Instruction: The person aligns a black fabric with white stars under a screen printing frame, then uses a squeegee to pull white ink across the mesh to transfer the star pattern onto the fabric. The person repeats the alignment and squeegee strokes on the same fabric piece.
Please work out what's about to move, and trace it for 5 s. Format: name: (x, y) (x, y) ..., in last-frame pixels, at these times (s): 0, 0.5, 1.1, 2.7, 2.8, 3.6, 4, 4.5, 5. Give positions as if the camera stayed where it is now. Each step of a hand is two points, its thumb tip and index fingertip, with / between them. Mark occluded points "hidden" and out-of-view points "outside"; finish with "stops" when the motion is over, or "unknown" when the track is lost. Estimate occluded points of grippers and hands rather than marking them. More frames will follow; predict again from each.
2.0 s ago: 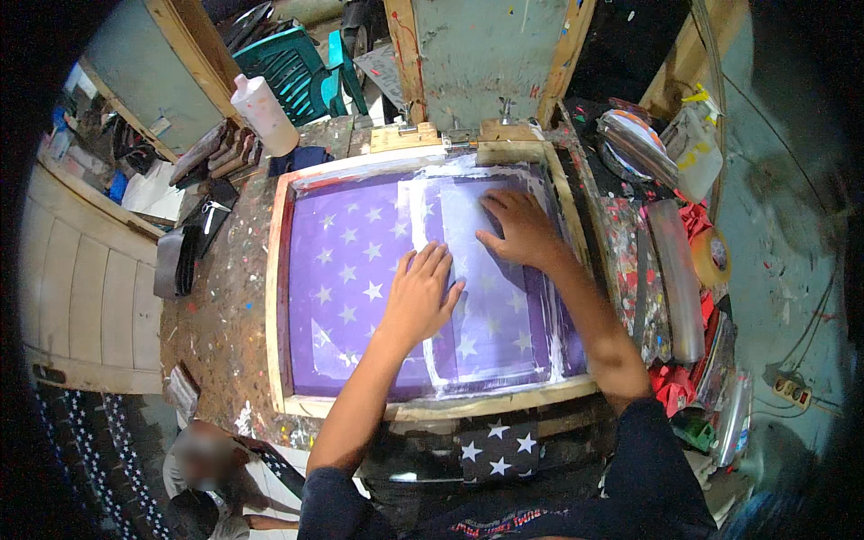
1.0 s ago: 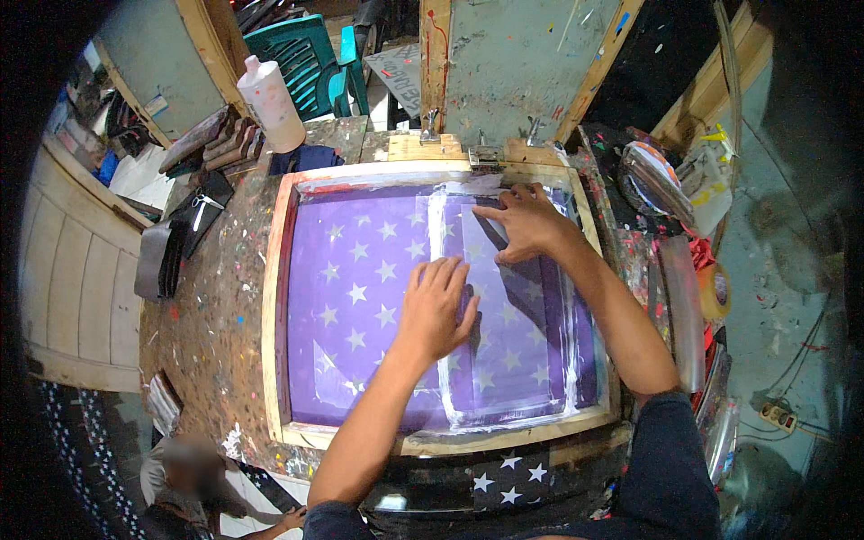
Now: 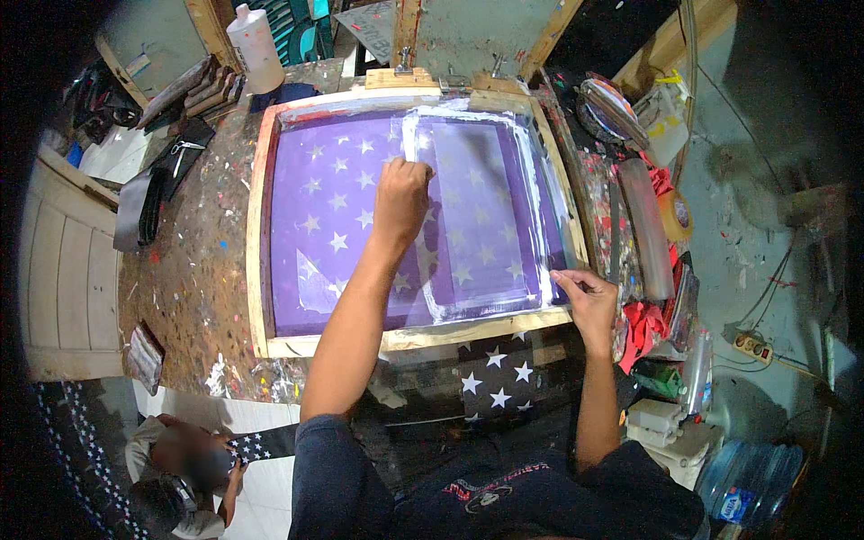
wooden screen printing frame with purple mesh: (412, 219) (412, 219) (412, 219) (422, 196) (424, 189) (409, 32) (410, 27) (398, 33) (393, 41)
left hand: (424, 177)/(427, 177) (430, 165)/(428, 163) (413, 312)/(388, 277) (430, 320)/(409, 284) (431, 313)/(409, 276) (441, 276)/(435, 226) unknown
right hand: (557, 275)/(560, 273) (568, 265)/(564, 273) (554, 261)/(554, 275) (550, 298)/(579, 273) (552, 296)/(585, 266) (664, 23)/(675, 43) (667, 8)/(674, 33) (658, 3)/(671, 25) (658, 36)/(673, 43)

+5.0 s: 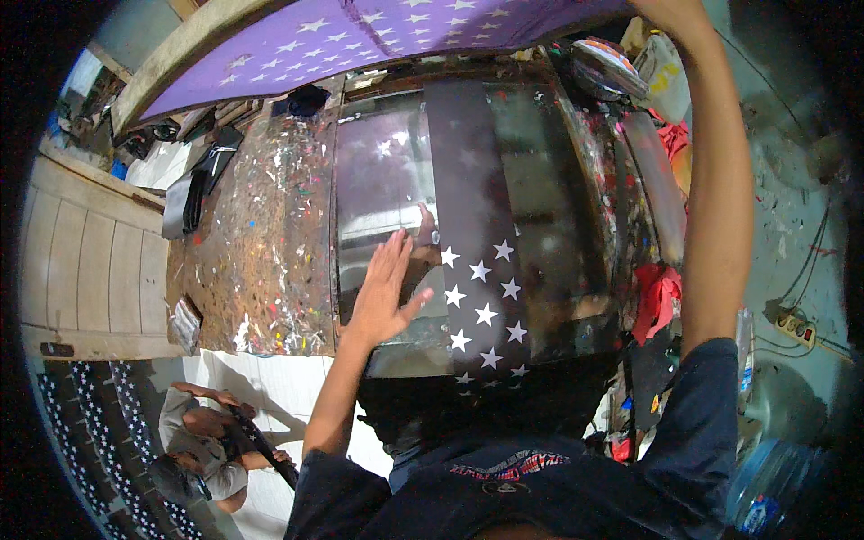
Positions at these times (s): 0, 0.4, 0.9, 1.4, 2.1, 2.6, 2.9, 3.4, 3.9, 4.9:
wooden screen printing frame with purple mesh: (365, 38) (406, 170) (417, 191) (425, 188) stops
left hand: (429, 289)/(410, 236) (441, 358)/(433, 330) (456, 377)/(456, 338) (411, 338)/(373, 292) (382, 318)/(355, 285) (378, 292)/(350, 259) (366, 278)/(345, 248) (371, 267)/(349, 240) (377, 261)/(351, 239) (394, 268)/(367, 238)
right hand: outside (560, 267)/(571, 235) (540, 301)/(552, 264) (531, 318)/(595, 241) (613, 329)/(641, 302) (624, 336)/(647, 310) (621, 329)/(648, 305) (614, 326)/(640, 308) (614, 302)/(624, 276) (618, 317)/(639, 303)

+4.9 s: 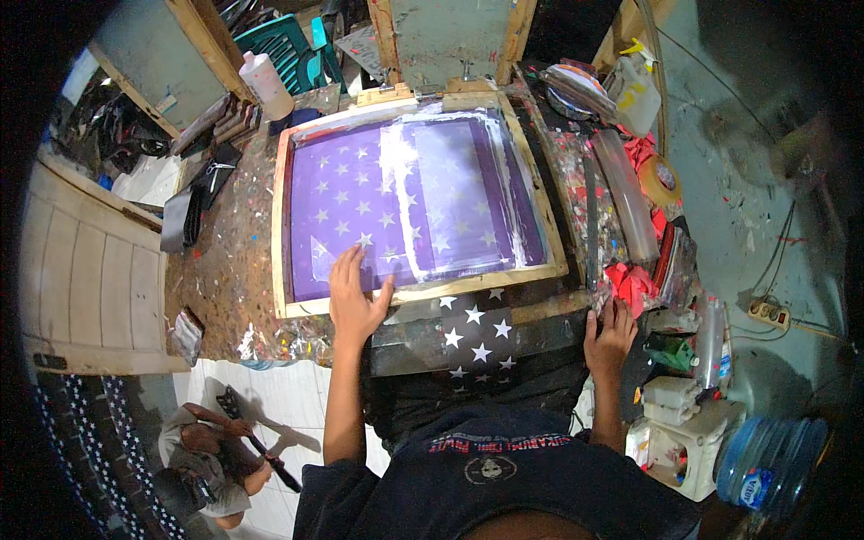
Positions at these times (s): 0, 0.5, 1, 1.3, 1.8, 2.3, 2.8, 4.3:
wooden screen printing frame with purple mesh: (412, 200) (414, 198) (411, 198) (410, 198) (403, 189) (401, 41) (372, 8) (378, 20)
left hand: (388, 278)/(364, 252) (407, 305)/(389, 270) (414, 305)/(391, 274) (415, 305)/(391, 273) (404, 289)/(372, 253) (334, 23)/outside outside (443, 45)/(440, 4)
right hand: (591, 314)/(611, 300) (586, 310)/(598, 298) (513, 256)/(523, 236) (511, 256)/(522, 236) (596, 245)/(601, 213) (562, 223)/(563, 209) (498, 182)/(504, 167) (501, 191)/(506, 177)

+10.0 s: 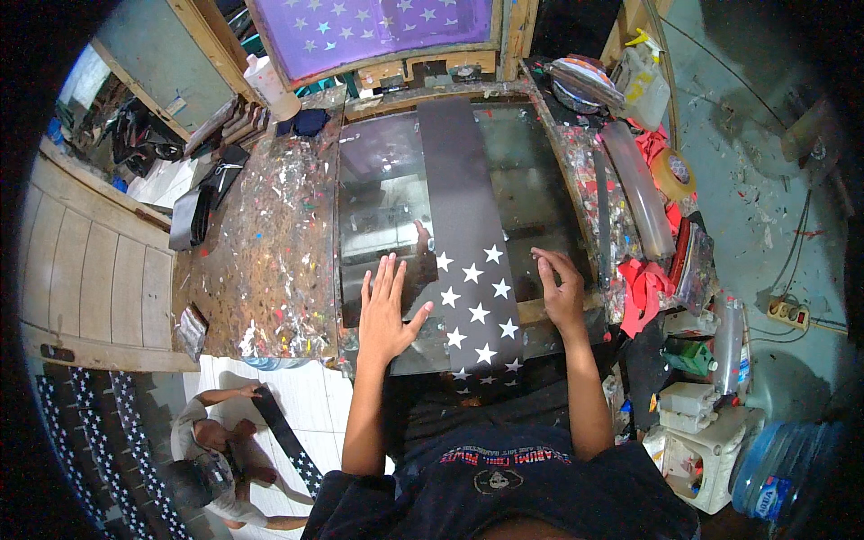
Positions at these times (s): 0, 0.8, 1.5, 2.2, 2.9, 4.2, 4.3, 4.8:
right hand: (542, 261)/(535, 250) (550, 262)/(544, 250) (658, 323)/(668, 297) (661, 337)/(670, 321) (608, 395)/(616, 390) (598, 414)/(606, 415) (616, 379)/(614, 390) (615, 322)/(586, 307)

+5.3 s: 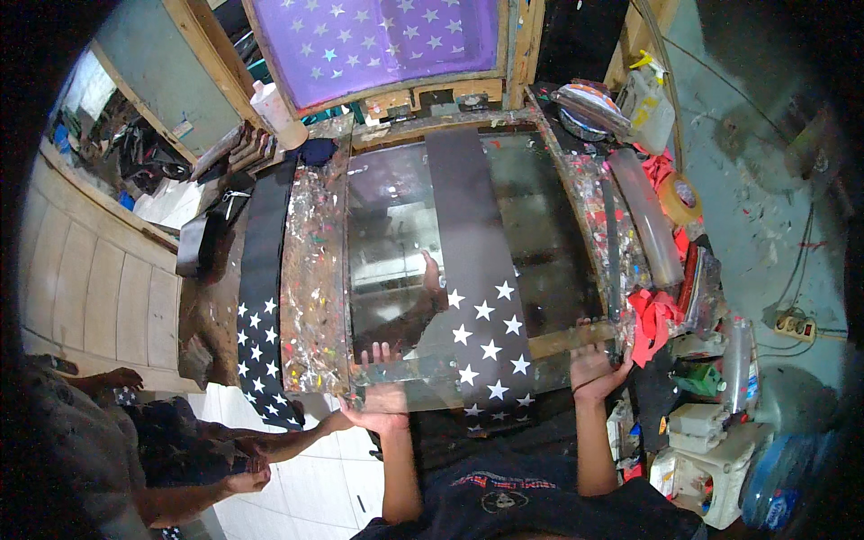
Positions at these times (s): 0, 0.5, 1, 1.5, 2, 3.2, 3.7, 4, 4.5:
wooden screen printing frame with purple mesh: (378, 43) (378, 43) (378, 43) (378, 43) (378, 43) (386, 16) (365, 52) (396, 197) (419, 233)
glass plate: (475, 267) (472, 250) (473, 250) (473, 247) (473, 246) (466, 250) stops
black fabric strip with white stars: (478, 273) (475, 256) (474, 255) (474, 251) (475, 252) (483, 252) stops
left hand: (336, 394)/(360, 353) (327, 380)/(353, 362) (329, 368)/(355, 366) (329, 360)/(351, 345) (355, 362)/(368, 356) (419, 339)/(393, 311) (405, 341)/(388, 320) (434, 400)/(424, 396) (467, 408)/(452, 398)
right hand: (631, 347)/(603, 321) (623, 335)/(608, 318) (625, 328)/(604, 316) (626, 324)/(604, 312) (613, 324)/(595, 316) outside outside (589, 268)/(591, 223) (559, 329)/(557, 303)

